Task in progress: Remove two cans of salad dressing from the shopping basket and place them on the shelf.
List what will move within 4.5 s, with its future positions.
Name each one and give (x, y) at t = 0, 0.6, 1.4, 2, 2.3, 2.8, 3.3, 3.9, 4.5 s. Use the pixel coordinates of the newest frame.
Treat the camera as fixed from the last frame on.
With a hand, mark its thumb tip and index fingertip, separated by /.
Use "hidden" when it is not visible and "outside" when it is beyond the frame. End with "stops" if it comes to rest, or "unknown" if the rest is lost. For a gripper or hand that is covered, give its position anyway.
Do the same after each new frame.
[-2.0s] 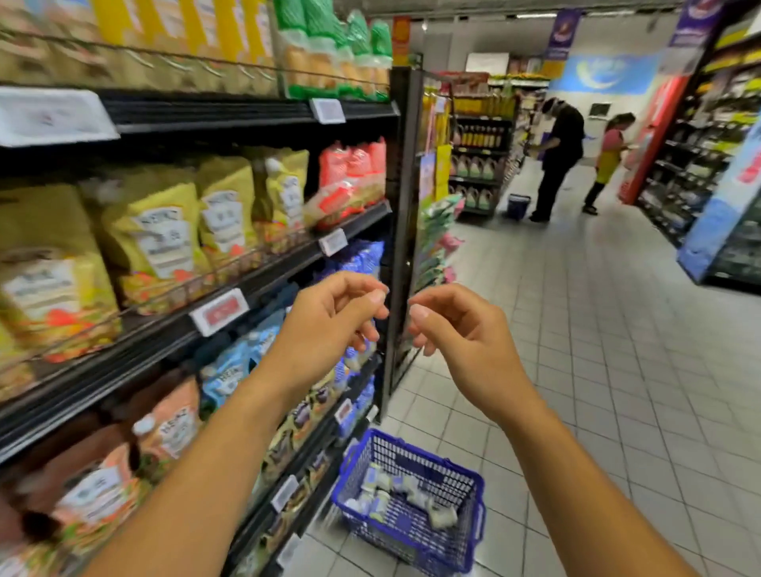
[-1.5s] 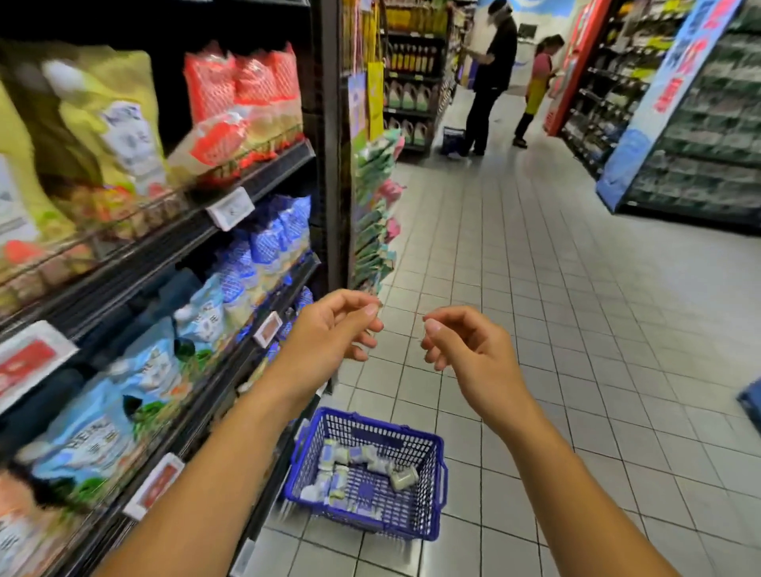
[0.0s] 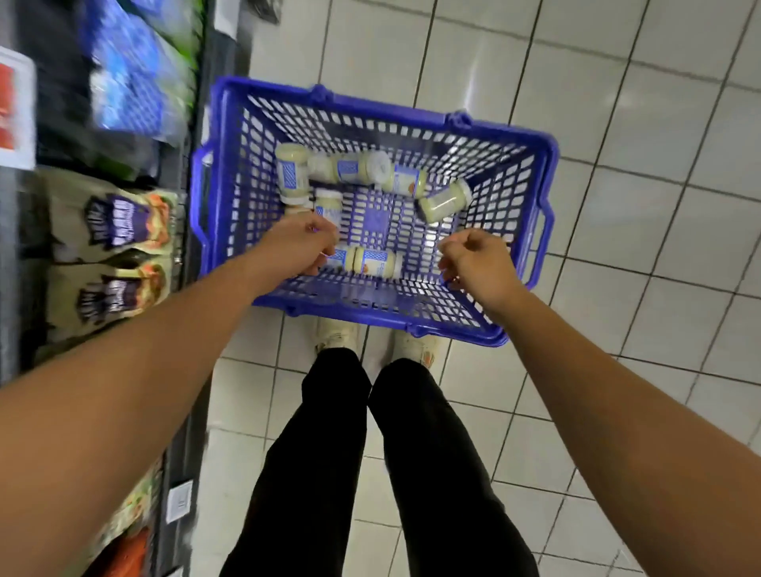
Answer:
white-lidded salad dressing jar with blue label: (445, 201) (445, 198) (423, 244) (548, 125) hidden hidden hidden hidden hidden
white-lidded salad dressing jar with blue label: (337, 257) (326, 252) (350, 245) (362, 116) hidden hidden hidden hidden hidden
left hand: (334, 232)/(337, 235) (336, 261)/(347, 246) (364, 232)/(366, 220) (371, 51)/(399, 57) unknown
right hand: (445, 244)/(443, 252) (432, 182)/(435, 201) (413, 251)/(427, 235) (507, 105)/(479, 76) unknown

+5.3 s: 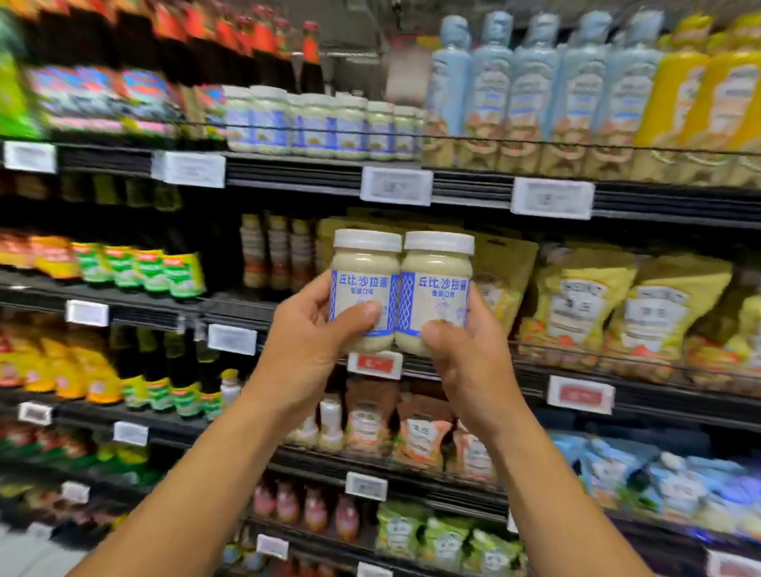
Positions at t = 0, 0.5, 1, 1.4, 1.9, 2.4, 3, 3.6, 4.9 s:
white-lidded salad dressing jar with blue label: (433, 293) (298, 157) (295, 4) (318, 78) (321, 127) (310, 122) (336, 129) (339, 130) hidden
white-lidded salad dressing jar with blue label: (364, 290) (226, 159) (242, 13) (277, 86) (280, 121) (276, 121) (300, 126) (306, 128) hidden
left hand: (378, 306)/(381, 274) (239, 176)/(246, 149) (254, 24)/(246, 5) (293, 105)/(295, 85) (285, 136)/(284, 113) (270, 125)/(286, 86) (299, 132)/(299, 107) (305, 133)/(313, 100) outside
right hand: (417, 322)/(420, 279) (275, 187)/(292, 152) (285, 39)/(284, 14) (309, 110)/(314, 85) (313, 149)/(322, 126) (302, 122)/(328, 84) (337, 135)/(343, 101) (336, 137)/(350, 96) outside

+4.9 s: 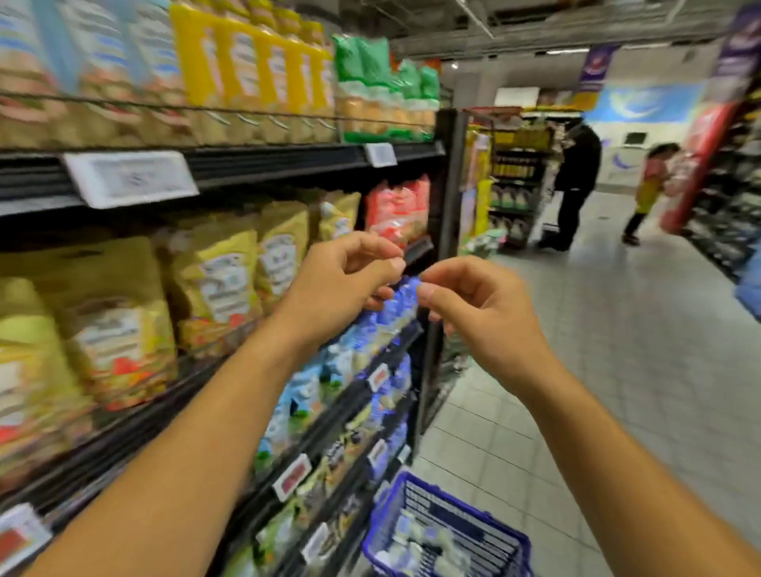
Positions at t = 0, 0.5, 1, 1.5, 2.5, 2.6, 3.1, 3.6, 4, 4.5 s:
white-lidded salad dressing jar with blue label: hidden (447, 570) (447, 570) (447, 570) (447, 570) (447, 569) outside (429, 571) (445, 527) (466, 451)
white-lidded salad dressing jar with blue label: hidden (456, 555) (456, 555) (456, 555) (456, 555) (456, 555) (452, 557) (459, 576) (466, 527) (490, 450)
left hand: (397, 267)/(400, 263) (486, 333)/(490, 328) (470, 346)/(474, 343) (453, 406)/(457, 404) (441, 566)/(443, 558) (438, 575)/(443, 562) outside outside/(430, 575) (446, 534)/(446, 530) (476, 457)/(472, 454)
right hand: (417, 285)/(419, 283) (520, 343)/(523, 340) (507, 353)/(506, 351) (492, 422)/(489, 420) (454, 575)/(455, 574) (457, 573)/(461, 575) (444, 566)/(457, 550) (453, 572)/outside (461, 527)/(466, 528) (477, 448)/(487, 449)

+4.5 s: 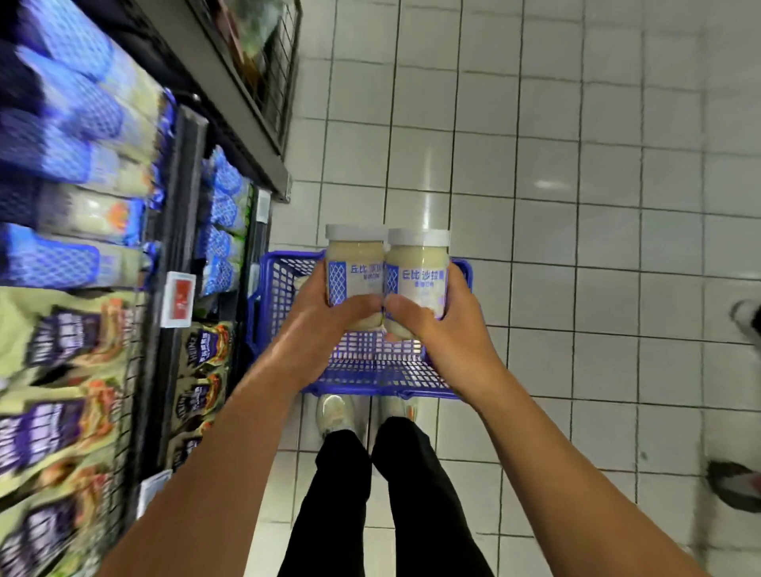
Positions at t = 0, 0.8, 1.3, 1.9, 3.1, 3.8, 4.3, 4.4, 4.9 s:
white-lidded salad dressing jar with blue label: (356, 277) (221, 226) hidden hidden hidden hidden hidden hidden hidden
white-lidded salad dressing jar with blue label: (416, 283) (448, 286) hidden hidden hidden hidden hidden hidden hidden
left hand: (382, 300)/(371, 264) (202, 332)/(242, 173) unknown
right hand: (379, 305)/(405, 263) (335, 448)/(414, 230) unknown

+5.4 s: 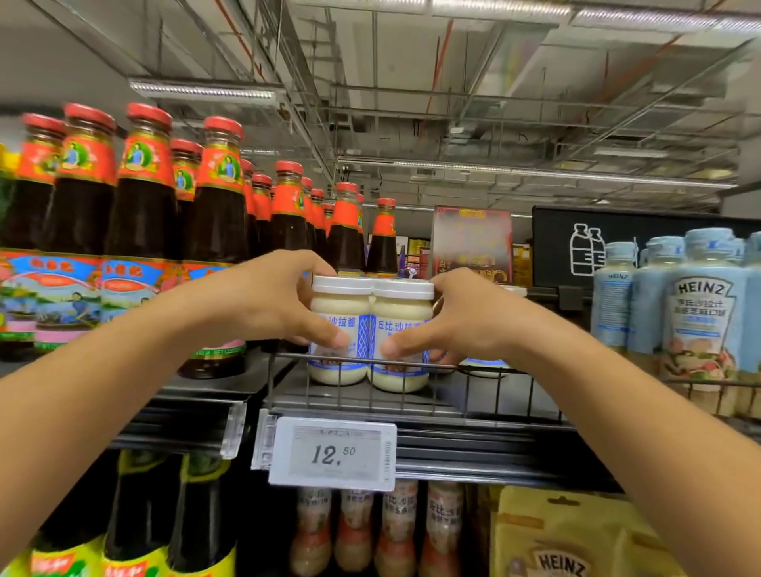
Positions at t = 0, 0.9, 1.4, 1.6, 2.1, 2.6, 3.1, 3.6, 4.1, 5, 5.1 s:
left hand: (345, 349)/(343, 294) (347, 344)/(326, 284) (333, 313)/(321, 255) (383, 313)/(378, 283) (707, 425)/(697, 392) unknown
right hand: (378, 356)/(405, 334) (354, 348)/(396, 288) (414, 313)/(424, 278) (429, 318)/(430, 294) (720, 422)/(721, 402) unknown

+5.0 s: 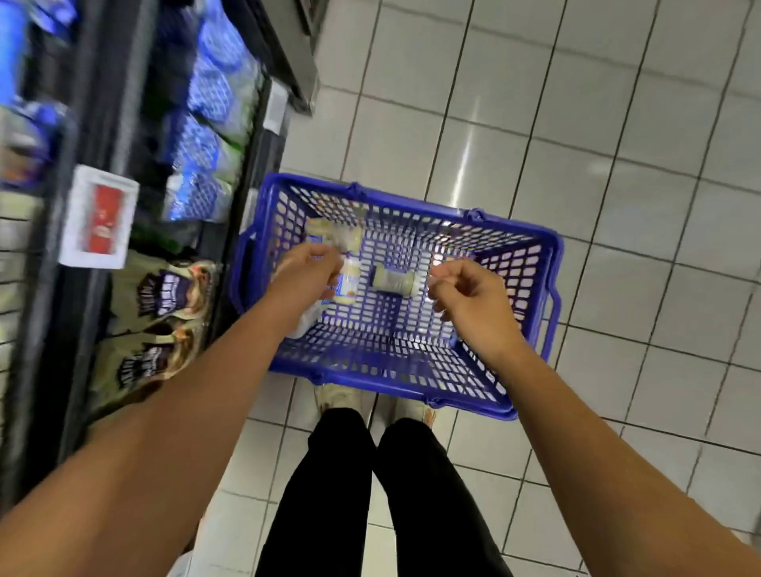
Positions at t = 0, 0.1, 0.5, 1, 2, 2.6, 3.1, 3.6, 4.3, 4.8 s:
white-lidded salad dressing jar with blue label: (346, 281) (346, 281) (346, 281) (359, 279) (463, 204) hidden hidden hidden hidden hidden
white-lidded salad dressing jar with blue label: (395, 281) (395, 281) (395, 281) (400, 279) (543, 252) hidden hidden hidden hidden hidden
left hand: (336, 259)/(337, 257) (340, 276)/(339, 274) (363, 290)/(333, 272) (370, 288)/(348, 280) (453, 233)/(465, 228) unknown
right hand: (434, 281)/(432, 284) (432, 286)/(428, 291) (402, 291)/(399, 298) (383, 263)/(383, 281) (539, 275)/(506, 255) unknown

